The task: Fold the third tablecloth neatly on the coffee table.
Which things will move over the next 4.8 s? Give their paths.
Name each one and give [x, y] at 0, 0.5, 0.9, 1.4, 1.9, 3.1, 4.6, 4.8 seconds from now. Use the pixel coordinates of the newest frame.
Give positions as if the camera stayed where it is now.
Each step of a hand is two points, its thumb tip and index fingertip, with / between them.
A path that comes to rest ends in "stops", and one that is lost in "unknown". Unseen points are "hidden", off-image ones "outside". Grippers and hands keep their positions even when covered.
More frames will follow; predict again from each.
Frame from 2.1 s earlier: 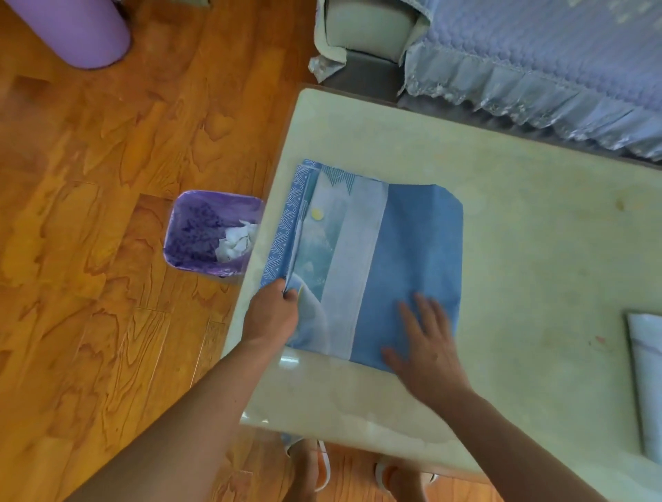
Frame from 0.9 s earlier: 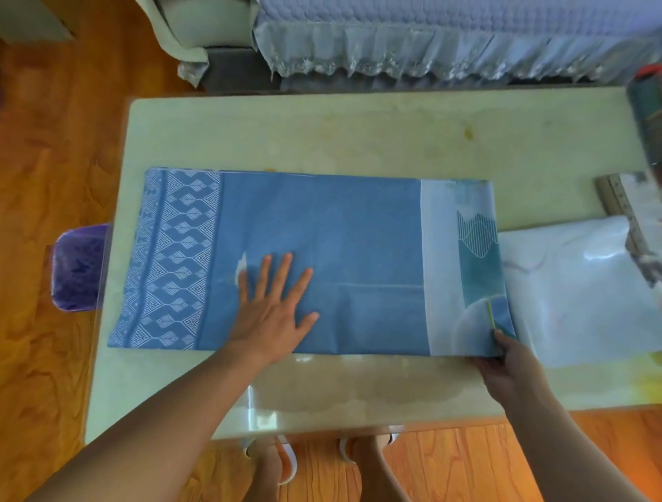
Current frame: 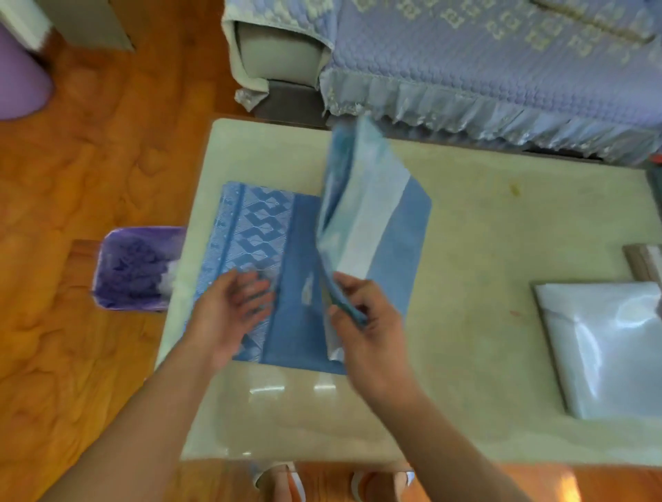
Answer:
blue patterned tablecloth: [326, 259] [279, 286] [281, 278] [281, 279] [300, 292] [306, 297] [301, 290] [301, 291]
left hand: [246, 270]/[266, 275] [217, 320]/[224, 320] [183, 298]/[189, 301] [179, 300]/[166, 302] [209, 338]/[196, 343] [302, 351]/[303, 311] [310, 365]/[301, 311] [316, 362]/[305, 308]
right hand: [334, 307]/[329, 306] [212, 361]/[220, 342] [331, 311]/[344, 281] [349, 325]/[366, 329] [385, 358]/[389, 363] [281, 241]/[290, 212] [370, 360]/[367, 344] [370, 361]/[368, 350]

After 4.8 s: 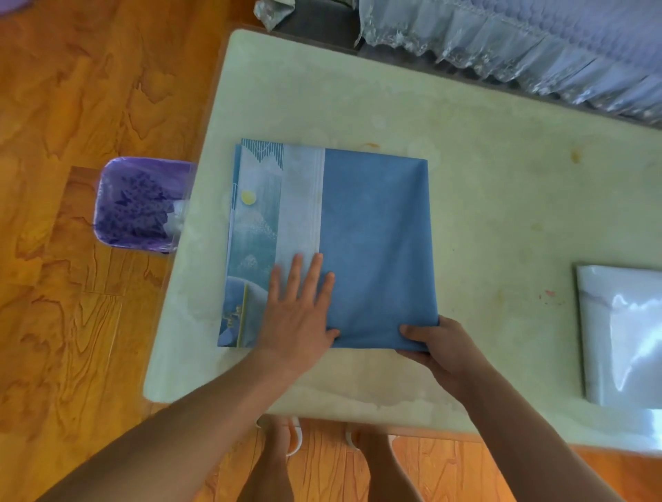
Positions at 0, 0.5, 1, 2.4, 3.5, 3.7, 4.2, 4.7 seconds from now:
blue patterned tablecloth: [331, 248] [325, 257] [380, 283] [408, 254] stops
left hand: [342, 327]/[334, 268] [372, 349]/[382, 318] [298, 361]/[323, 320] [313, 237]/[317, 263] [382, 248]/[378, 212] [382, 247]/[378, 211] [382, 246]/[376, 211] [378, 245]/[371, 212]
right hand: [401, 332]/[399, 320] [409, 264]/[400, 271] [481, 324]/[472, 317] [500, 267]/[492, 289] [411, 242]/[420, 213] [475, 245]/[494, 220] [390, 242]/[399, 211] [469, 244]/[491, 218]

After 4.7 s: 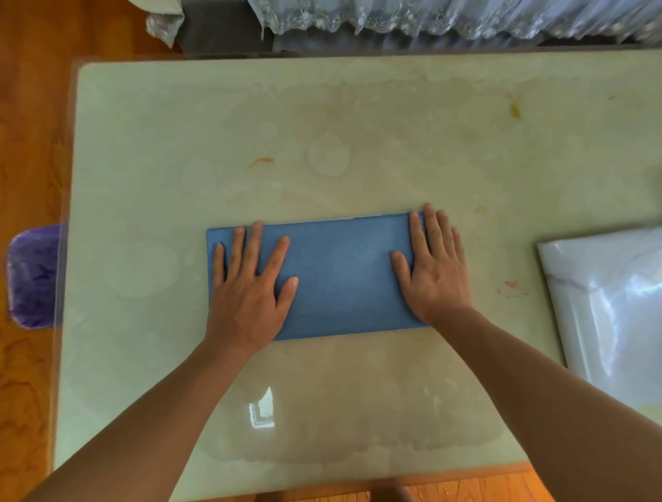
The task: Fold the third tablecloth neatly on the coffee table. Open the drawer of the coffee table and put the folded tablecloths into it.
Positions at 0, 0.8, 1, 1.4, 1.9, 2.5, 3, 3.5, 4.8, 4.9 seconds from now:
blue patterned tablecloth: [331, 276] [323, 275] [317, 398] outside outside outside [444, 408] [433, 384] stops
white wooden drawer with knob: hidden hidden hidden hidden hidden [308, 407] [308, 407] [308, 407] outside outside
left hand: [290, 278]/[277, 240] [253, 268]/[258, 266] [268, 479]/[270, 387] unknown
right hand: [398, 250]/[420, 213] [400, 251]/[419, 213] [450, 245]/[447, 223] [366, 469]/[334, 492] outside outside [613, 471]/[600, 414] [430, 450]/[425, 425] [398, 458]/[405, 427] [398, 457]/[400, 428]

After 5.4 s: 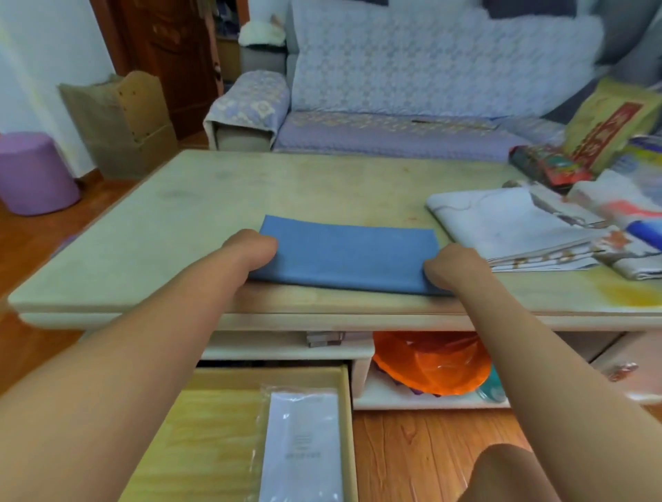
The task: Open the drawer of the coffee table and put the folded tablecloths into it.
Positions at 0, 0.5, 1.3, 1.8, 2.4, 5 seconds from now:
blue patterned tablecloth: [350, 257] [359, 253] [361, 270] stops
white marble-print tablecloth: [507, 228] [510, 223] [497, 187] [308, 291] [284, 359] [231, 446]
left hand: [268, 244]/[256, 248] [276, 242]/[265, 247] [264, 245]/[261, 226] [262, 297]/[273, 294] [205, 350]/[221, 326] [138, 450]/[176, 447]
right hand: [438, 262]/[449, 261] [477, 252]/[496, 243] [553, 164]/[549, 152] [265, 352]/[298, 344] [342, 392]/[316, 375] [334, 406]/[278, 421]

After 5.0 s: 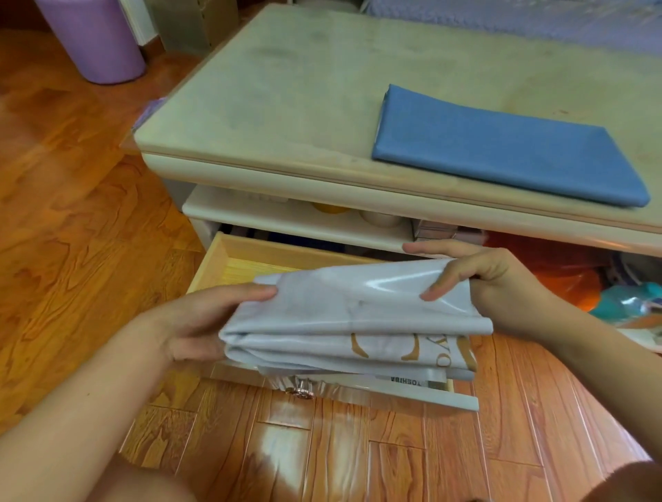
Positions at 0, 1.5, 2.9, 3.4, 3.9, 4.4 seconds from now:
blue patterned tablecloth: [502, 147] [505, 147] [300, 301] [307, 303] [306, 309] [305, 311]
white marble-print tablecloth: [354, 316] [289, 301] [226, 314] hidden hidden hidden
left hand: [281, 299]/[298, 307] [244, 310]/[275, 287] [200, 308]/[224, 302] [223, 283]/[215, 248] [229, 300]/[234, 298] [258, 322]/[264, 272]
right hand: [469, 297]/[424, 297] [395, 159]/[413, 128] [264, 320]/[257, 292] [261, 337]/[246, 296] [301, 301]/[307, 274] [316, 323]/[312, 288]

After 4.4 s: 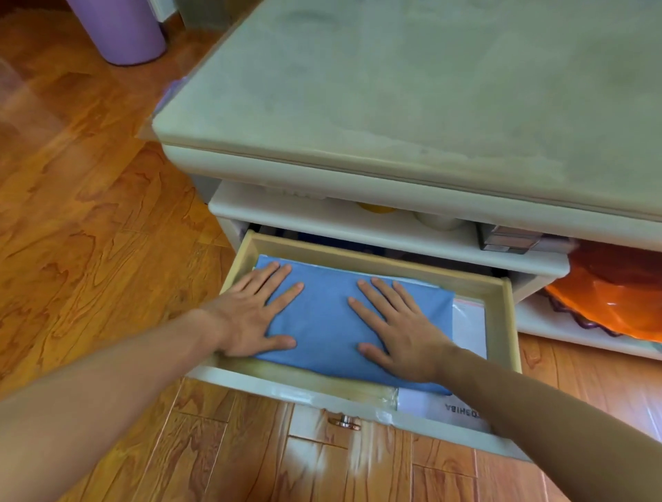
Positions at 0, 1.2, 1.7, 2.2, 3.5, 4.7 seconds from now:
blue patterned tablecloth: [346, 323] [636, 315] [636, 315] [636, 315] [636, 315] hidden
brown floral tablecloth: outside outside outside hidden [365, 317] hidden
white wooden drawer with knob: [350, 406] [350, 406] [350, 406] [350, 406] [350, 406] [375, 261]
left hand: [295, 337]/[299, 278] outside outside outside [297, 313]/[302, 282] [367, 260]/[329, 238]
right hand: [360, 339]/[354, 296] outside outside outside [397, 474]/[376, 373] [466, 275]/[462, 262]

